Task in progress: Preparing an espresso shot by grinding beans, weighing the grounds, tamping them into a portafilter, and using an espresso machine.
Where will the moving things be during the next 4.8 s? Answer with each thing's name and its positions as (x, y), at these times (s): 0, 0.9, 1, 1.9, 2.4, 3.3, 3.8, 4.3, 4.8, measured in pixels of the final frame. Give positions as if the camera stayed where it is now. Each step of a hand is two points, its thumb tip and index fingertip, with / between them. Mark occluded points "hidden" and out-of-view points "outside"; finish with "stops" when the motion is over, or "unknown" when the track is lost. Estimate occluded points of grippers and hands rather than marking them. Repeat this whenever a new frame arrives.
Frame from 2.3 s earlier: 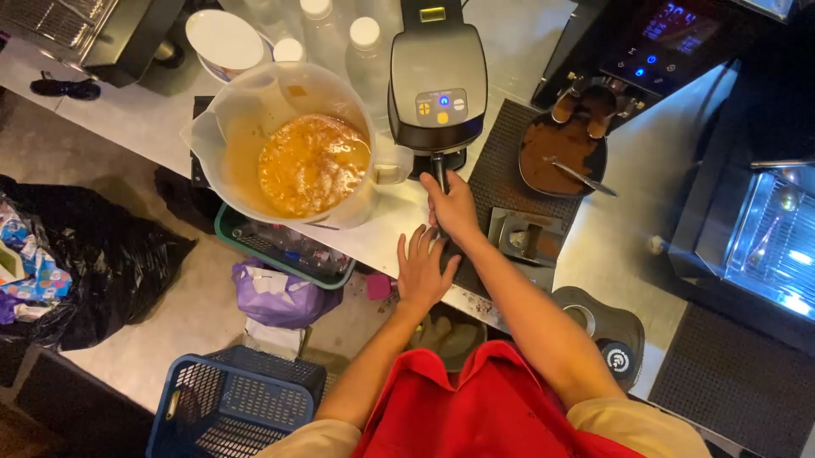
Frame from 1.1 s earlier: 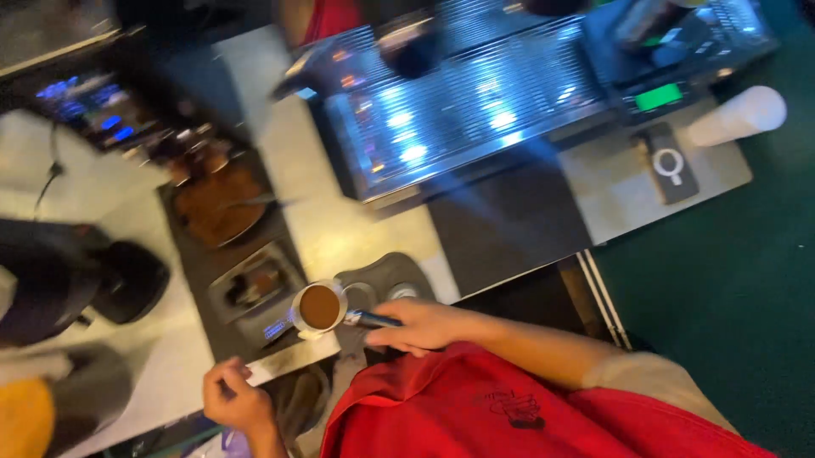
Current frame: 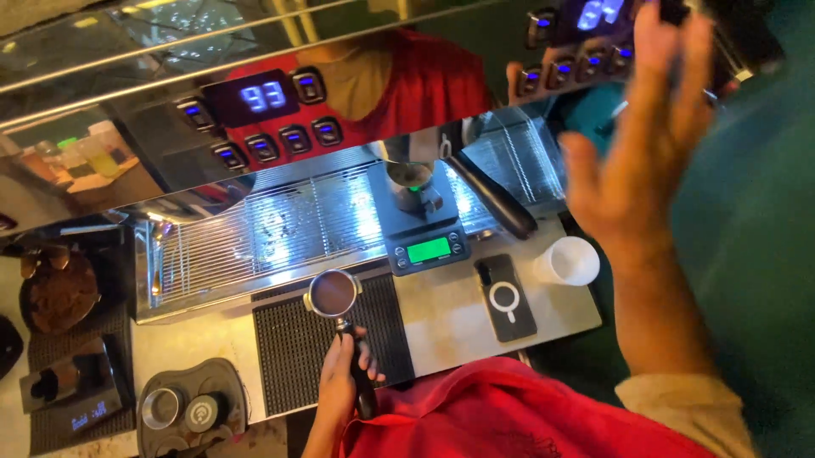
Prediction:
black-handled portafilter: (344, 326) (177, 233) (167, 224) (250, 214) stops
black-handled portafilter: (463, 168) (463, 168) (463, 168) (463, 168) (463, 168) (463, 168) (463, 168) (454, 165) (382, 177)
black scale with green display: (419, 223) (419, 223) (419, 223) (419, 223) (415, 221) (272, 265) (274, 273) stops
small steel pitcher: (411, 182) (411, 182) (411, 182) (411, 182) (406, 180) (248, 230) (236, 234) stops
left hand: (348, 334)/(367, 334) (289, 347)/(292, 342) (293, 348)/(296, 344) (340, 328)/(335, 307) (401, 272)/(372, 234) (261, 320)/(233, 286) (310, 348)/(310, 331) (386, 321)/(383, 311) (373, 335)/(373, 327)
right hand: (572, 137)/(657, 42) (147, 260)/(178, 222) (139, 241)/(177, 207) (333, 219)/(328, 223) (446, 224)/(449, 198) (303, 278)/(311, 241) (313, 188)/(322, 108) (459, 185)/(452, 185) (354, 192)/(372, 163)

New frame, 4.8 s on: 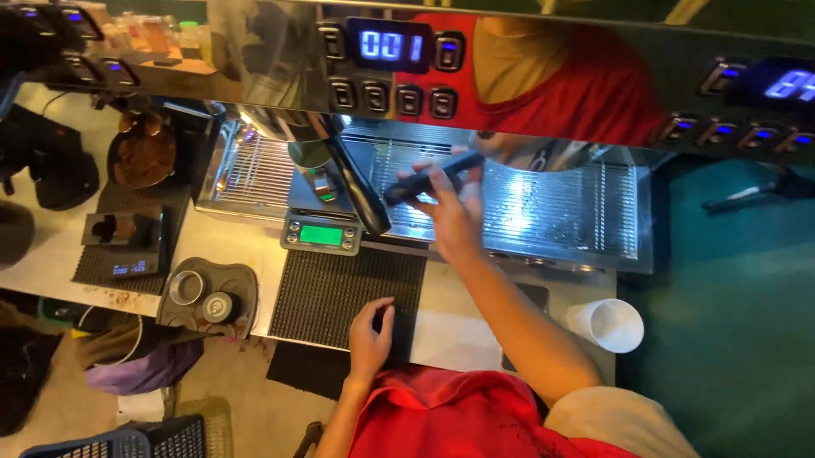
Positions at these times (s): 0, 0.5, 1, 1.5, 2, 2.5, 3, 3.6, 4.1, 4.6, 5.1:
black-handled portafilter: (465, 165) (421, 275) (111, 343) (94, 341) (109, 339) (92, 340) (66, 345) (86, 335) (103, 338) (148, 336) (215, 292)
brown and yellow cloth: (108, 343) (108, 343) (108, 343) (17, 355) (46, 346) (79, 331) (87, 333) (103, 340) (85, 354) (105, 332) (105, 332)
metal dosing ring: (187, 286) (187, 286) (187, 286) (187, 286) (187, 286) (187, 286) (187, 286) (187, 286) (187, 286) (187, 286) (167, 282)
left hand: (389, 307)/(392, 299) (247, 368)/(250, 360) (57, 382)/(124, 367) outside/(14, 367) outside/(41, 362) (51, 335)/(70, 329) (57, 353)/(58, 327) (72, 334)/(100, 345) outside/(54, 376) (111, 333)/(119, 290) (173, 302)/(146, 255)
right hand: (433, 169)/(460, 148) (437, 320)/(416, 297) (129, 364)/(121, 351) (113, 359)/(97, 336) (119, 360)/(118, 332) (102, 368)/(100, 361) (73, 365)/(76, 364) (93, 356)/(101, 350) (118, 355)/(110, 335) (145, 355)/(157, 343) (215, 306)/(231, 294)

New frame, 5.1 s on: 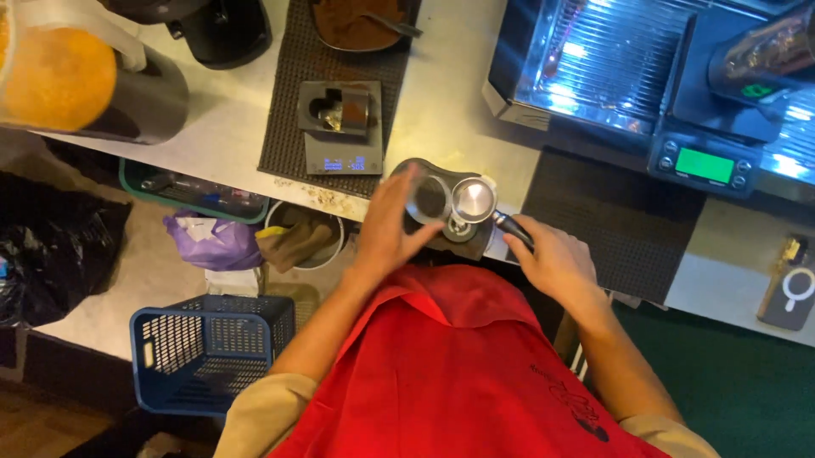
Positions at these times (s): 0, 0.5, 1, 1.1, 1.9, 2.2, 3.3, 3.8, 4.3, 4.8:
black-handled portafilter: (499, 219) (403, 136) (350, 104) stops
metal dosing ring: (429, 198) (370, 116) (312, 100) stops
metal spoon: (391, 24) (391, 24) (391, 24) (391, 24) outside outside outside outside outside (410, 9)
left hand: (444, 225)/(420, 164) (342, 155)/(298, 76) (317, 145)/(294, 72) (309, 142)/(279, 69) (257, 111)/(246, 89) (263, 112)/(250, 89) stops
right hand: (510, 238)/(511, 222) (400, 146)/(426, 144) (361, 120)/(369, 103) (370, 147)/(376, 133) outside outside outside outside (360, 60)/(355, 57) outside

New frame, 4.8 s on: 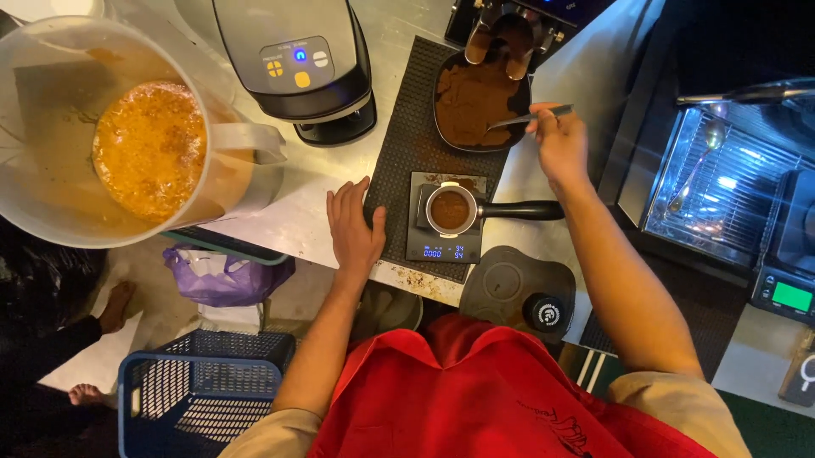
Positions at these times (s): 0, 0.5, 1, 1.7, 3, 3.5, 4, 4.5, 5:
black-handled portafilter: (484, 210) (484, 210) (484, 210) (484, 210) (484, 210) (484, 210) (484, 210) (480, 215) (513, 346)
metal dosing ring: (451, 209) (451, 209) (451, 209) (451, 209) (451, 209) (451, 209) (451, 209) (449, 210) (516, 313)
metal spoon: (525, 118) (537, 164) (583, 158) (524, 121) (533, 118) (524, 122) (538, 159) (514, 122) (514, 122)
left hand: (382, 205)/(366, 180) (382, 204)/(366, 179) (381, 206)/(369, 181) (381, 205)/(368, 182) (382, 206)/(370, 182) (381, 206)/(369, 182) (383, 205)/(366, 181) (379, 205)/(364, 183) (387, 227)/(374, 204)
right hand: (545, 112)/(529, 109) (571, 155)/(552, 148) (625, 183)/(614, 169) (554, 112)/(544, 109) (574, 115)/(562, 110) (563, 114)/(553, 110) (593, 154)/(578, 155) (490, 202)/(512, 233) (513, 371)/(504, 388)

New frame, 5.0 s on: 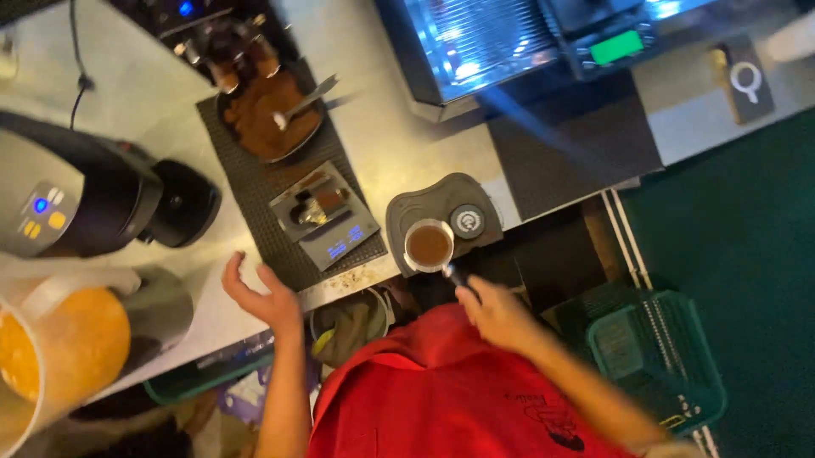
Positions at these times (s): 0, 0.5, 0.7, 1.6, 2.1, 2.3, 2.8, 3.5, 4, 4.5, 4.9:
black-handled portafilter: (450, 271) (449, 295) (450, 293) (454, 285) (454, 284) (453, 285) (453, 284) (466, 289) (229, 258) (167, 236) (169, 236)
metal dosing ring: (429, 244) (440, 270) (440, 269) (420, 221) stops
round black coffee distributor: (467, 221) (467, 221) (467, 221) (435, 273) (434, 274) (436, 271) (443, 268) (484, 230) stops
left hand: (260, 263)/(236, 255) (452, 304)/(448, 245) (449, 296)/(449, 242) (442, 301)/(436, 254) (446, 298)/(433, 257) (455, 292)/(435, 261) (452, 295)/(457, 281) (498, 286)/(483, 258) (283, 285)/(271, 279) (286, 270)/(270, 268) (282, 272)/(270, 270)
right hand: (459, 291)/(466, 309) (454, 309)/(459, 328) (455, 308)/(464, 328) (471, 300)/(479, 310) (471, 299)/(480, 310) (471, 297)/(479, 309) (472, 295)/(479, 306) (487, 301)/(482, 301) (249, 276)/(257, 287) (151, 254)/(179, 262) (153, 257)/(181, 258)

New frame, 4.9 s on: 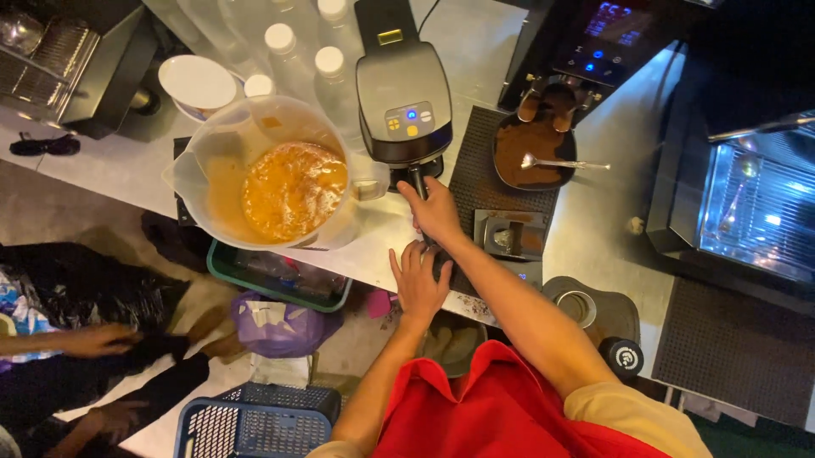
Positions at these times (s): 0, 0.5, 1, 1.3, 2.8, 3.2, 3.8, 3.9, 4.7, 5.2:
black-handled portafilter: (416, 178) (433, 234) (608, 273) (758, 349) (756, 377) outside outside outside outside outside
left hand: (450, 260)/(435, 251) (454, 297)/(453, 279) outside outside unknown
right hand: (402, 184)/(411, 198) (439, 245)/(437, 257) (640, 314)/(621, 312) (810, 389)/(789, 382) (792, 402)/(777, 382) outside outside outside outside outside

